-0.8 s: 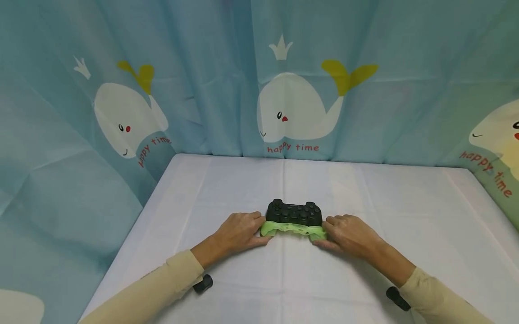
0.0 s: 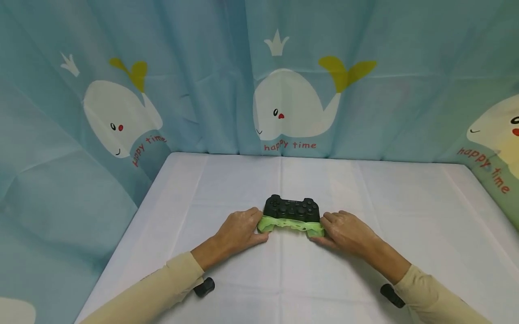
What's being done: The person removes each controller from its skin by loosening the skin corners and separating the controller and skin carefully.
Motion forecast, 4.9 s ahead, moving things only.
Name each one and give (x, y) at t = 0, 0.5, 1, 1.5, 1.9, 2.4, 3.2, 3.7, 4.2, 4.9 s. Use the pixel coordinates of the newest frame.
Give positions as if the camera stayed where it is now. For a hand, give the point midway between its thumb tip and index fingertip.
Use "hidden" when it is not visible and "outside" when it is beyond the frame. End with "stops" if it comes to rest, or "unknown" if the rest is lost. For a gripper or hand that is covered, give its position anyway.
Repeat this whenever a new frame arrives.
left hand: (262, 229) (261, 233) (263, 223) (263, 229) (263, 230) (267, 221) (267, 222) (270, 220) (268, 223) (265, 222)
right hand: (321, 236) (322, 238) (318, 231) (318, 224) (322, 233) (321, 236) (319, 234) (319, 234) (320, 233) (318, 224)

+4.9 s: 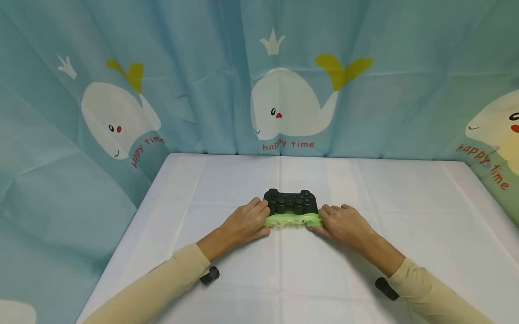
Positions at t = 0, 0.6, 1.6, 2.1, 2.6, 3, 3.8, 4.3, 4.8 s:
black game controller: (290, 202) (289, 198) (289, 196) (291, 192) stops
light green silicone controller skin: (292, 220) (290, 216) (289, 211) (291, 213) (302, 227) (300, 240) (293, 233) (292, 238) (291, 246)
left hand: (264, 221) (265, 216) (266, 213) (275, 217) (297, 240) (291, 236) (286, 233) stops
right hand: (317, 223) (318, 225) (321, 222) (312, 225) (322, 222) (311, 236) (310, 238) (299, 252) (295, 269)

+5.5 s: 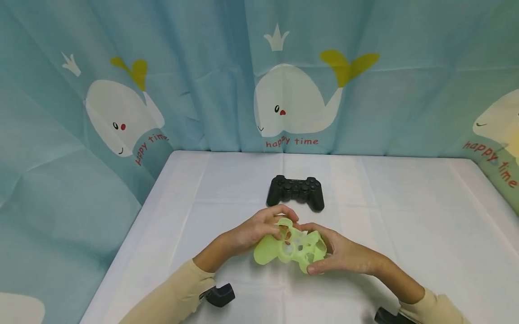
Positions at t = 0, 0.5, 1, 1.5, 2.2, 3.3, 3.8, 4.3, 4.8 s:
light green silicone controller skin: (293, 246) (290, 240) (288, 238) (291, 250) (309, 237) (386, 228) (388, 230) stops
left hand: (289, 230) (285, 220) (291, 223) (297, 230) (289, 231) (359, 218) (360, 213) (300, 160) (262, 180)
right hand: (301, 248) (313, 230) (312, 232) (302, 245) (331, 218) (403, 215) (410, 216) (377, 187) (329, 182)

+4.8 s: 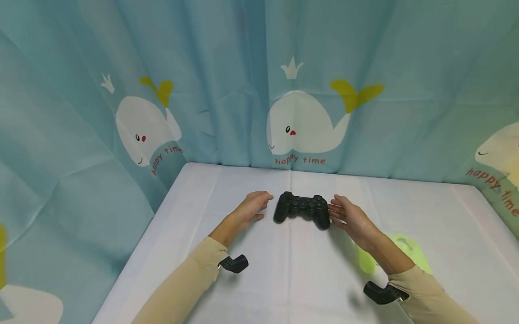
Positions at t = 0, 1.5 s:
black game controller: (302, 207) (304, 222)
left hand: (271, 194) (280, 214)
right hand: (335, 199) (331, 216)

